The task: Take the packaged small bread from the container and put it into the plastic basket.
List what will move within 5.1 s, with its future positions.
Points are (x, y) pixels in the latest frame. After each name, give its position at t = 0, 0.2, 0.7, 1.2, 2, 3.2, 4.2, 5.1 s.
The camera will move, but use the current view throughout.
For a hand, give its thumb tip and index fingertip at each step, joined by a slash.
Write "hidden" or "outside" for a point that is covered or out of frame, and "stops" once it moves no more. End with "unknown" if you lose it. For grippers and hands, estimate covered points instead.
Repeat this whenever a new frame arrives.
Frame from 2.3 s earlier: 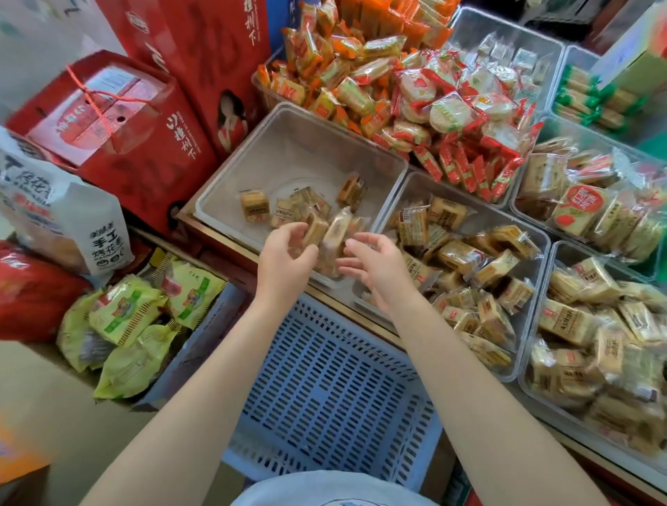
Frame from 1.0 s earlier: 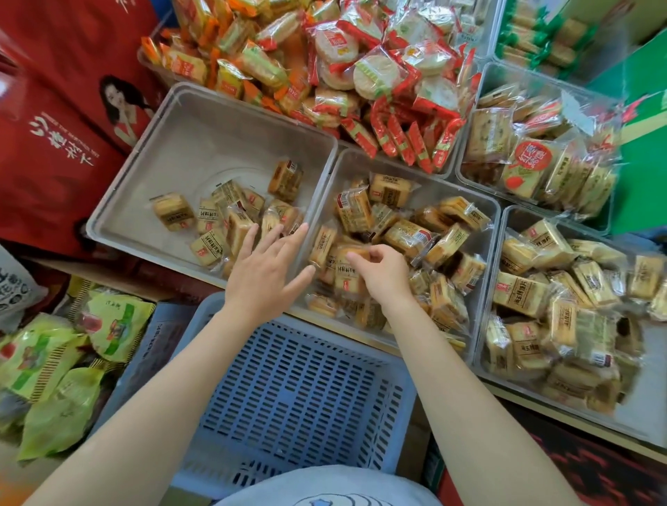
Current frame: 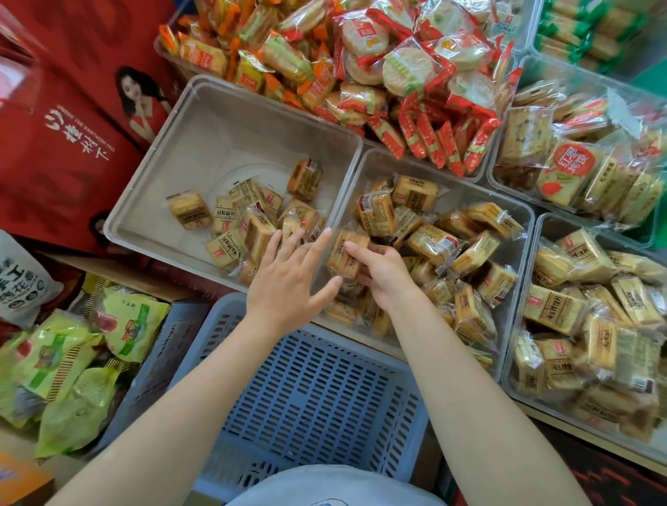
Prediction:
small bread packet in clear wrap: (347, 255) (348, 256) (348, 252) (355, 287) (321, 414) (306, 437) (296, 391) (247, 226)
small bread packet in clear wrap: hidden hidden (362, 265) (383, 293) (372, 402) (371, 420) (353, 372) (293, 214)
left hand: (337, 274)/(325, 226) (336, 273)/(324, 226) (336, 272)/(324, 225) (327, 306)/(318, 284) (327, 452)/(342, 444) (296, 489)/(307, 480) (288, 477)/(290, 437) (223, 259)/(205, 237)
right hand: (339, 242)/(355, 244) (340, 243)/(361, 243) (335, 249)/(341, 245) (353, 315)/(344, 299) (382, 457)/(362, 448) (381, 464)/(371, 485) (357, 469)/(358, 422) (283, 243)/(299, 231)

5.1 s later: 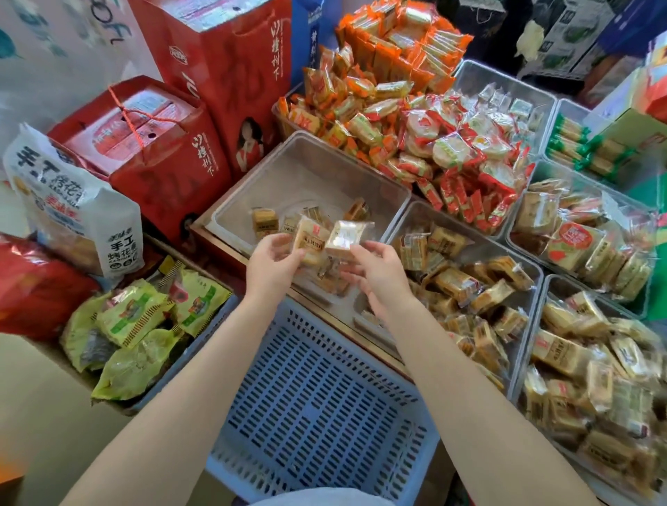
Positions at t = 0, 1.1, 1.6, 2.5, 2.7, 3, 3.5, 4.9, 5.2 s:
small bread packet in clear wrap: (311, 240) (276, 237) stops
small bread packet in clear wrap: (346, 239) (337, 207) stops
small bread packet in clear wrap: hidden (393, 277) (383, 291) (385, 294) (383, 289) (382, 290) (379, 296) (375, 399) (358, 420)
small bread packet in clear wrap: hidden hidden hidden hidden hidden hidden hidden (326, 389) (317, 406)
left hand: (304, 250)/(291, 234) (390, 277)/(376, 240) (385, 314)/(360, 267) (378, 326)/(363, 269) (379, 328)/(361, 271) (383, 322)/(364, 270) (383, 323)/(363, 269) (342, 376)/(349, 375) (305, 383)/(324, 381)
right hand: (352, 246)/(361, 243) (402, 267)/(402, 273) (381, 277)/(406, 284) (377, 288)/(382, 295) (370, 279)/(382, 280) (368, 277)/(381, 289) (368, 283)/(378, 283) (382, 387)/(369, 386) (367, 416)/(348, 400)

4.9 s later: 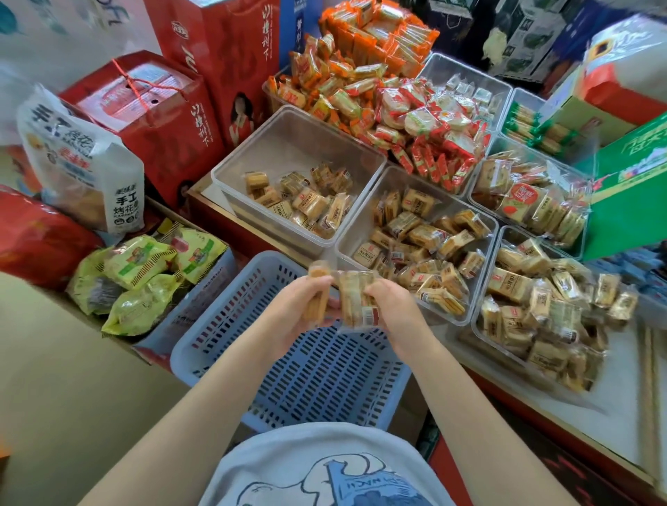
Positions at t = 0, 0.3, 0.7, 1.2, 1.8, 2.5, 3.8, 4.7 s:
small bread packet in clear wrap: (357, 298) (342, 315) (315, 329) (302, 337) (315, 340) (343, 364) (351, 349) (333, 311)
small bread packet in clear wrap: (317, 295) (309, 314) (292, 327) (277, 330) (282, 339) (300, 325) (319, 324) (302, 303)
left hand: (330, 281)/(336, 286) (299, 292)/(315, 299) (325, 321)/(316, 300) (311, 306)/(302, 303) (311, 311)/(307, 313) (316, 321)/(315, 303) (327, 325)/(322, 298) (338, 315)/(332, 298)
right hand: (362, 285)/(353, 292) (351, 310)/(336, 301) (337, 301)/(330, 301) (328, 310)/(329, 307) (333, 307)/(331, 312) (326, 304)/(324, 306) (345, 291)/(350, 306) (310, 284)/(322, 285)

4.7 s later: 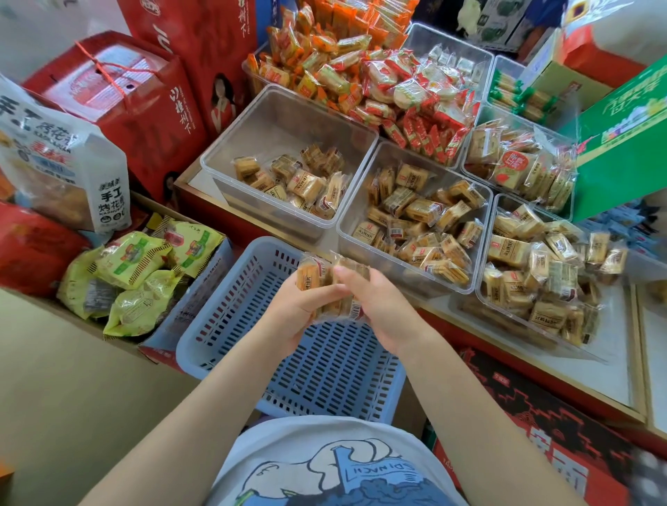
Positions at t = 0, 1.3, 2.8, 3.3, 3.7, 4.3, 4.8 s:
small bread packet in clear wrap: (350, 288) (351, 245) (290, 149) stops
small bread packet in clear wrap: (316, 284) (314, 243) (273, 157) stops
small bread packet in clear wrap: hidden hidden hidden (356, 239) (379, 226) (408, 255) (407, 257)
left hand: (355, 291)/(344, 276) (322, 239)/(331, 237) (367, 216)/(349, 191) (368, 234)/(341, 201) (383, 227)/(361, 191) (420, 247)/(406, 249) (418, 248)/(405, 247)
right hand: (326, 262)/(333, 265) (359, 230)/(352, 231) (371, 218)/(371, 220) (346, 239)/(342, 234) (387, 210)/(380, 216) (452, 242)/(457, 234) (451, 241)/(452, 239)

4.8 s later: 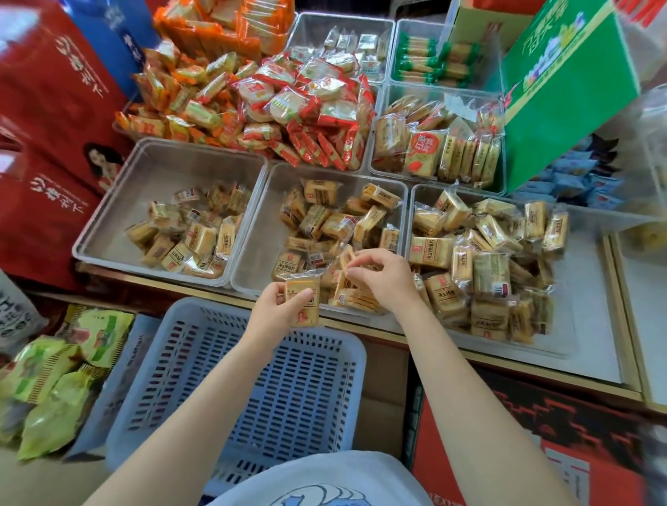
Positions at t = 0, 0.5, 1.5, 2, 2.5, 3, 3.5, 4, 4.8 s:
small bread packet in clear wrap: (302, 300) (232, 327) (142, 402) (137, 381) (156, 382) (170, 407) (152, 394) (150, 381) (167, 378)
small bread packet in clear wrap: (351, 265) (281, 288) (198, 338) (213, 359) (228, 369) (228, 383) (192, 347) (186, 339) (238, 342)
left hand: (309, 289)/(301, 289) (233, 312)/(237, 310) (136, 375)/(176, 356) (176, 402)/(170, 356) (191, 405)/(186, 355) (194, 393)/(207, 371) (154, 354)/(180, 358) (150, 344)/(172, 346) (143, 334)/(186, 345)
right hand: (348, 269)/(348, 267) (298, 283)/(296, 282) (199, 367)/(192, 366) (189, 356)/(192, 342) (205, 355)/(198, 361) (196, 351)/(195, 351) (191, 361)/(204, 364) (194, 360)/(198, 370) (196, 353)/(199, 337)

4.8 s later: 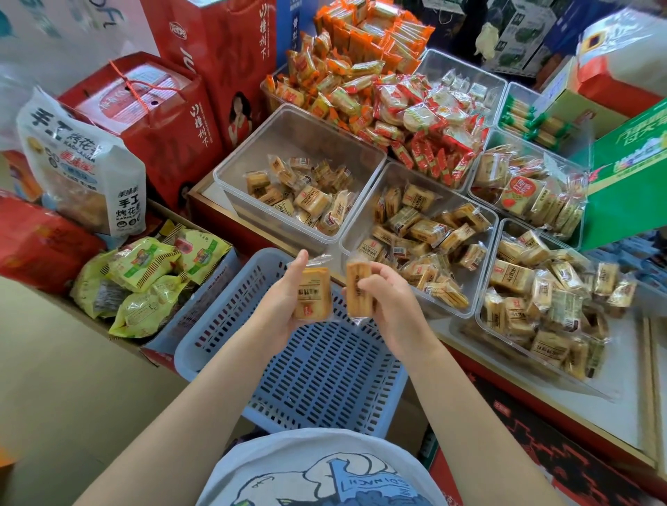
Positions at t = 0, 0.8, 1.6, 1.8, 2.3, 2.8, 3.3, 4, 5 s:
small bread packet in clear wrap: (312, 294) (313, 270) (299, 183) (293, 196) stops
small bread packet in clear wrap: (359, 289) (374, 270) (328, 187) (304, 175) stops
small bread packet in clear wrap: (447, 293) (447, 293) (447, 293) (447, 293) (447, 293) (447, 293) (447, 293) (447, 293) (397, 271)
left hand: (307, 252)/(321, 276) (303, 241)/(330, 257) (307, 193)/(287, 176) (320, 195)/(298, 165) (373, 223)/(363, 193) (390, 247)/(375, 220) (411, 284)/(390, 265) (428, 293)/(421, 269) (392, 286)/(384, 280)
right hand: (357, 279)/(350, 270) (377, 251)/(364, 253) (333, 181)/(336, 180) (349, 185)/(345, 183) (397, 229)/(394, 228) (412, 246)/(419, 248) (421, 270)/(428, 263) (422, 261)/(431, 263) (431, 291)/(431, 274)

